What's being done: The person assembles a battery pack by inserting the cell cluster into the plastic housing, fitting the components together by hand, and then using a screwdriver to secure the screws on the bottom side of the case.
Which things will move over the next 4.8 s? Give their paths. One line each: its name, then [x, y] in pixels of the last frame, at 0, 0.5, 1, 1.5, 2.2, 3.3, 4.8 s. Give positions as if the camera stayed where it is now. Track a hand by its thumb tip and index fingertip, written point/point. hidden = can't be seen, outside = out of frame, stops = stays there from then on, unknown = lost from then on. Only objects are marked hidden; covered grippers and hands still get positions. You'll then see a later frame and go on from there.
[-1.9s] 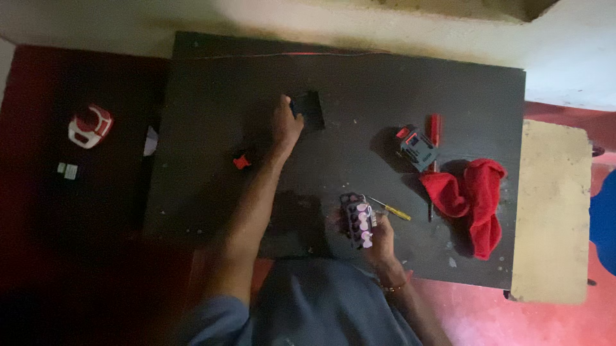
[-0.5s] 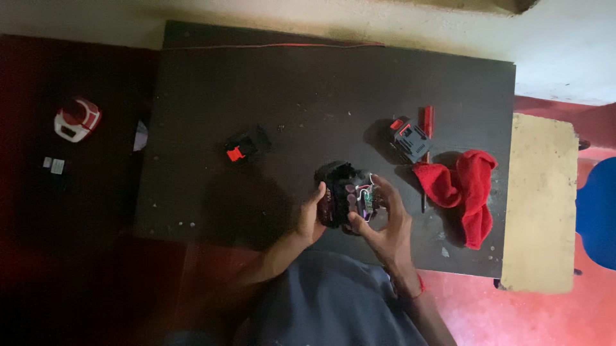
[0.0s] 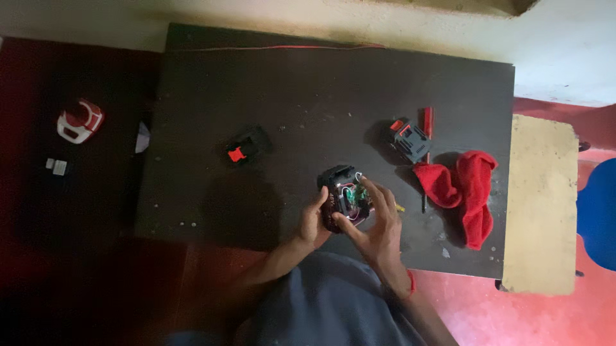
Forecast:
purple battery cell cluster with green circuit board: [350, 200] [344, 198] [340, 204] [338, 213] [337, 207] [333, 199] [326, 202]
black plastic battery bottom housing: [338, 195] [338, 197] [340, 202] [338, 209] [337, 204] [333, 198] [325, 201]
black battery top cover with red latch: [247, 146] [247, 146] [247, 146] [247, 146] [247, 146] [247, 146] [332, 180]
left hand: [321, 188]/[347, 184] [313, 186]/[344, 182] [309, 181]/[347, 183] [313, 190]/[335, 193] [326, 200]/[334, 187] [311, 178]/[300, 166] [327, 205]/[317, 156]
right hand: [332, 218]/[361, 178] [328, 220]/[366, 177] [347, 224]/[364, 197] [331, 247]/[365, 182] [330, 236]/[358, 185] [325, 222]/[352, 176] [358, 194]/[358, 189]

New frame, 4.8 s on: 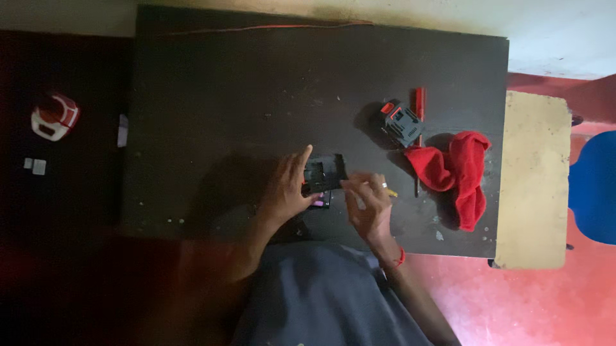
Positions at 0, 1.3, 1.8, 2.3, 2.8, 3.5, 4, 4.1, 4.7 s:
purple battery cell cluster with green circuit board: [321, 200] [321, 200] [321, 200] [321, 200] [321, 200] [321, 185] stops
black plastic battery bottom housing: [323, 203] [323, 203] [323, 203] [323, 203] [323, 203] [323, 183] stops
black battery top cover with red latch: [322, 173] [305, 167] [238, 156] [235, 167] [237, 156] stops
left hand: [319, 197]/[306, 148] [304, 187]/[285, 144] [252, 167]/[214, 147] [252, 174]/[214, 153] [248, 172]/[241, 165] [328, 185]/[319, 163] [328, 194]/[323, 170] [327, 193]/[324, 171] [327, 192]/[318, 169]
right hand: [350, 187]/[349, 182] [354, 163]/[344, 159] [337, 161]/[335, 156] [286, 126]/[283, 125] [273, 120]/[268, 113] [343, 169]/[344, 164] [337, 163]/[339, 159] [336, 162]/[337, 157] [322, 167]/[320, 158]

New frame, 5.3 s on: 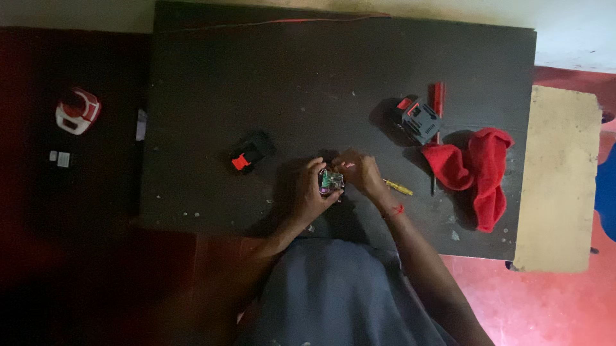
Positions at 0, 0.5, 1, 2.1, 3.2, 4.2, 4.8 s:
left hand: [340, 191]/[323, 163] [338, 188]/[321, 160] [333, 166]/[327, 155] [332, 166]/[326, 154] [336, 166]/[330, 159] stops
right hand: [337, 167]/[334, 159] [347, 166]/[347, 154] [366, 185]/[364, 183] [351, 186]/[351, 185] [351, 186]/[352, 183] stops

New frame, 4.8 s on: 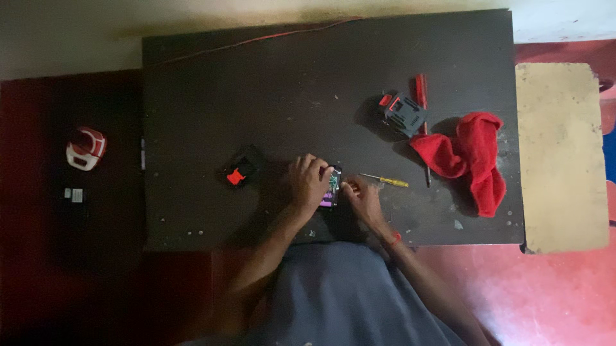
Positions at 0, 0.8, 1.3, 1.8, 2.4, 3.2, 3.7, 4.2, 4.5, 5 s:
purple battery cell cluster with green circuit board: [331, 188] [331, 189] [324, 192] [317, 190] [320, 193] [320, 195] [321, 195] [321, 197] [321, 193] [316, 194]
black plastic battery bottom housing: [332, 187] [331, 188] [320, 194] [302, 195] [301, 202] [305, 204] [309, 206] [308, 211] [306, 205] [295, 207]
left hand: [332, 170]/[325, 165] [329, 171]/[324, 169] [322, 169]/[319, 162] [314, 168]/[316, 161] stops
right hand: [344, 185]/[345, 183] [342, 186]/[344, 183] [333, 146]/[327, 134] [327, 138]/[324, 130] [324, 167]/[331, 164] [324, 172]/[324, 165] [329, 172]/[327, 168] [335, 170]/[337, 163] [344, 169]/[347, 150] [320, 199]/[321, 169]

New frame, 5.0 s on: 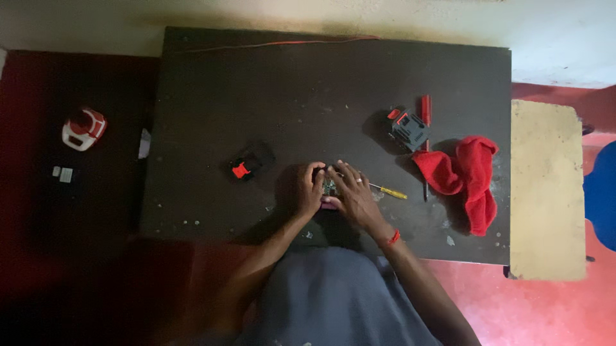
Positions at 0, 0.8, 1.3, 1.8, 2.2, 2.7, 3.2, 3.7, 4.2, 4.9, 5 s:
black plastic battery bottom housing: [330, 188] [340, 189] [339, 170] stops
black battery top cover with red latch: [251, 161] [251, 161] [251, 161] [271, 158] [307, 177] [322, 180] [329, 199] [328, 199] [325, 194] [346, 209] [336, 202]
left hand: [322, 171]/[322, 166] [322, 172]/[322, 167] [309, 161]/[302, 148] [291, 169]/[266, 139] [284, 160]/[320, 152] [300, 161]/[330, 161] [326, 198]/[328, 199] [325, 205]/[325, 202] [317, 201]/[321, 194] [323, 207]/[326, 190] [327, 202]/[330, 186]
right hand: [324, 200]/[328, 171] [332, 195]/[335, 169] [357, 195]/[361, 179] [358, 195]/[358, 188] [357, 195]/[359, 188] [364, 195]/[360, 193] [339, 215]/[335, 207] [343, 216]/[337, 203] [343, 210]/[343, 201] [354, 189]/[351, 180] [344, 187]/[342, 179]

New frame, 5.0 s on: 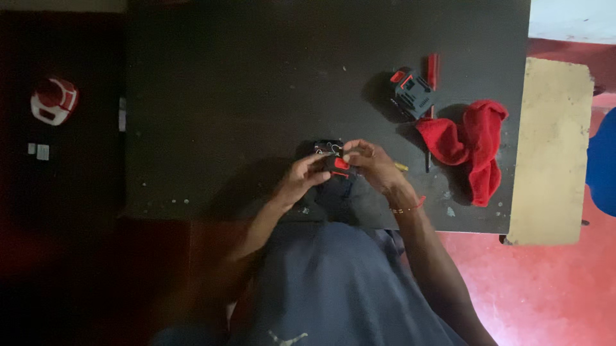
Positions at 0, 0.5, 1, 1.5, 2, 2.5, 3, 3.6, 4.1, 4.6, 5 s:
black plastic battery bottom housing: [328, 147] [328, 147] hidden hidden hidden [347, 181] [365, 181] [363, 160] [419, 178] [402, 178] [394, 174]
black battery top cover with red latch: [338, 176] [335, 165] [335, 158] [332, 157] [333, 157] [332, 160] [331, 155] [334, 160] [354, 194] stops
left hand: [328, 176]/[332, 158] [325, 159]/[323, 141] [322, 152]/[319, 131] [319, 152]/[318, 131] [319, 154]/[317, 131] [330, 151]/[313, 137] [326, 139]/[332, 144] [339, 162]/[317, 124] [351, 223]/[350, 172] [349, 228]/[354, 177] [350, 231]/[351, 174]
right hand: [347, 159]/[345, 150] [353, 173]/[352, 161] [353, 159]/[351, 151] [351, 161]/[351, 155] [350, 162]/[352, 154] [352, 163]/[346, 159] [352, 153]/[335, 155] [353, 164]/[341, 146] [372, 210]/[370, 172] [354, 228]/[365, 173] [353, 227]/[365, 175]

